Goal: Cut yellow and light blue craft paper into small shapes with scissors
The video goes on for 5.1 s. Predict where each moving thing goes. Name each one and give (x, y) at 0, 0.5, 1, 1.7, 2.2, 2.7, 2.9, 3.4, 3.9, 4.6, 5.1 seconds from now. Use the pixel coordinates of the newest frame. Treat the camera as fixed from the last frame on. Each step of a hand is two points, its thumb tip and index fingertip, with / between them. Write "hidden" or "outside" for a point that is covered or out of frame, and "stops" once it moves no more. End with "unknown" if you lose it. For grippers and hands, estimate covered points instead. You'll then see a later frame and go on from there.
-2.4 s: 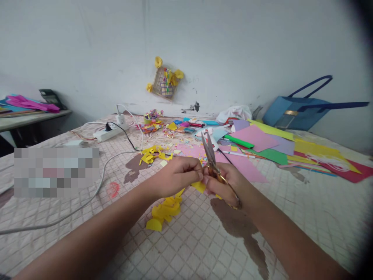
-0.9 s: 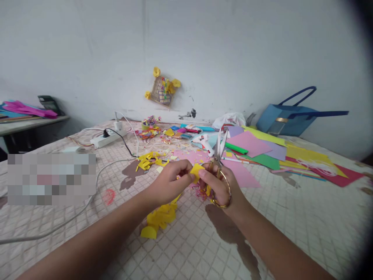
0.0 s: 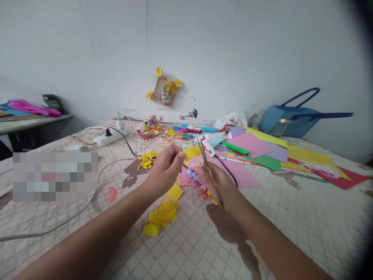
gold-handled scissors: (206, 166) (198, 174) (198, 175) (198, 174) stops
small yellow paper piece: (192, 153) (178, 140) (198, 158) (197, 157) (198, 158) (196, 155) (194, 155) (197, 157) stops
left hand: (184, 155)/(182, 162) (170, 145)/(172, 154) (187, 160)/(186, 168) (187, 160)/(186, 168) (188, 162)/(187, 169) (188, 165)/(187, 171) (187, 166)/(186, 172) (187, 167)/(188, 172) (190, 168)/(189, 175) (190, 163)/(188, 170) (193, 165)/(191, 174)
right hand: (197, 171)/(201, 179) (188, 184)/(195, 186) (189, 185)/(199, 190) (189, 184)/(199, 191) (189, 184)/(199, 191) (189, 182)/(196, 190) (189, 182)/(199, 190) (190, 183)/(200, 191) (190, 181)/(195, 187) (191, 181)/(201, 191) (189, 182)/(198, 191)

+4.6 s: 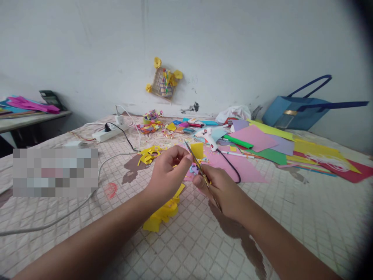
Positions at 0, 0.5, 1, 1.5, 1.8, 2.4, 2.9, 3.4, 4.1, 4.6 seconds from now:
small yellow paper piece: (197, 151) (198, 151) (197, 151) (192, 155) (191, 154) (191, 155) (190, 156) (193, 155) (196, 154) (197, 154)
left hand: (190, 157)/(189, 165) (193, 159)/(192, 169) (188, 155)/(188, 157) (186, 165)/(201, 147) (187, 162)/(197, 148) (185, 162)/(194, 150) (186, 166)/(190, 153) (187, 163)/(185, 148) (193, 158)/(187, 169) (196, 159)/(189, 170)
right hand: (191, 176)/(203, 185) (189, 177)/(199, 186) (189, 178)/(201, 186) (186, 183)/(197, 189) (186, 184)/(202, 191) (187, 184)/(199, 191) (186, 186)/(201, 192) (188, 182)/(202, 190) (190, 178)/(203, 186) (190, 178)/(204, 186)

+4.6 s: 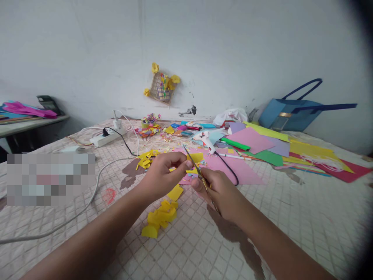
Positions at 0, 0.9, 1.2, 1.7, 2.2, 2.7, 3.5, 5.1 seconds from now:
gold-handled scissors: (198, 170) (198, 170) (198, 171) (197, 171) (193, 174) (175, 164) (188, 158) (204, 154)
small yellow paper piece: (195, 159) (196, 160) (196, 160) (196, 159) (187, 164) (165, 150) (168, 145) (171, 206)
small yellow paper piece: (175, 192) (175, 192) (175, 192) (175, 192) (175, 192) (175, 192) (175, 192) (175, 180)
left hand: (193, 164)/(186, 175) (190, 162)/(187, 173) (186, 160)/(184, 167) (186, 162)/(185, 168) (184, 163)/(186, 164) (165, 151)/(165, 151) (170, 145)/(168, 150) (170, 186)/(173, 179)
right hand: (188, 182)/(202, 189) (187, 182)/(198, 189) (186, 183)/(202, 191) (187, 183)/(201, 191) (184, 180)/(200, 184) (161, 167)/(181, 174) (181, 161)/(195, 162) (193, 159)/(203, 162)

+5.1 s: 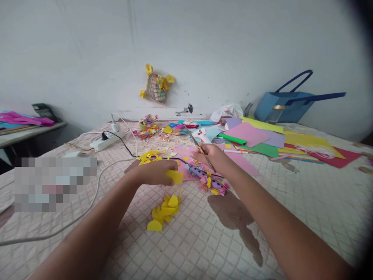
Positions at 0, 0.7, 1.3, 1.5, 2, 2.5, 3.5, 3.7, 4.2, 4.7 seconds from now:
gold-handled scissors: (202, 150) (197, 150) (191, 150) (195, 145) (201, 144) stops
small yellow paper piece: (175, 177) (181, 150) (177, 151) (176, 154) (181, 158) stops
left hand: (171, 183)/(173, 177) (181, 160)/(178, 149) (179, 151)/(175, 150) (178, 151)/(175, 150) (175, 154)/(182, 154) (181, 157)/(181, 154) (176, 151)/(180, 152) (170, 146)/(177, 157) (176, 153)/(172, 164) (175, 153)/(172, 164)

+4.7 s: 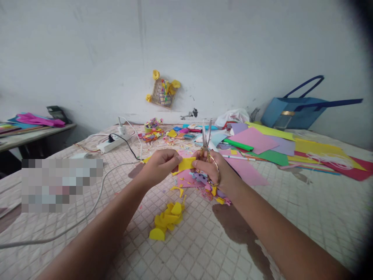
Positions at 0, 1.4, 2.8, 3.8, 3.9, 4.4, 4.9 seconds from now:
gold-handled scissors: (206, 149) (202, 150) (205, 151) (189, 164) (188, 164) (187, 163) (189, 159)
small yellow paper piece: (186, 164) (187, 168) (172, 147) (175, 150) (174, 150) (174, 150) (169, 147)
left hand: (180, 158)/(176, 169) (186, 162)/(179, 172) (179, 151)/(177, 159) (183, 154)/(181, 162) (183, 153)/(180, 162) (183, 152)/(180, 161) (177, 149)/(173, 160)
right hand: (192, 163)/(193, 161) (192, 163)/(195, 166) (193, 153)/(197, 166) (175, 175)/(182, 176) (175, 175)/(182, 177) (174, 173)/(180, 178) (187, 160)/(189, 181)

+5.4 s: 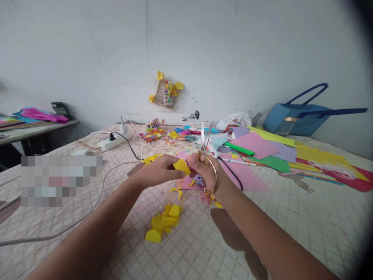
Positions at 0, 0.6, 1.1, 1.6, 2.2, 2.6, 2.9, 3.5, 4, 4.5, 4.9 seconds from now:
gold-handled scissors: (205, 149) (197, 158) (203, 152) (210, 151) (185, 165) (187, 162) stops
small yellow paper piece: (182, 166) (185, 163) (178, 158) (188, 156) (172, 143) (178, 150) stops
left hand: (187, 175)/(180, 178) (189, 164)/(184, 168) (181, 161)/(180, 160) unknown
right hand: (187, 159)/(188, 169) (185, 170)/(186, 174) (189, 158)/(188, 168) (191, 160)/(191, 165) (175, 176)/(182, 180) (177, 173)/(182, 180) (175, 174)/(180, 179) (177, 173)/(184, 181) (177, 173)/(185, 182) (173, 176)/(180, 181) (175, 176)/(182, 183)

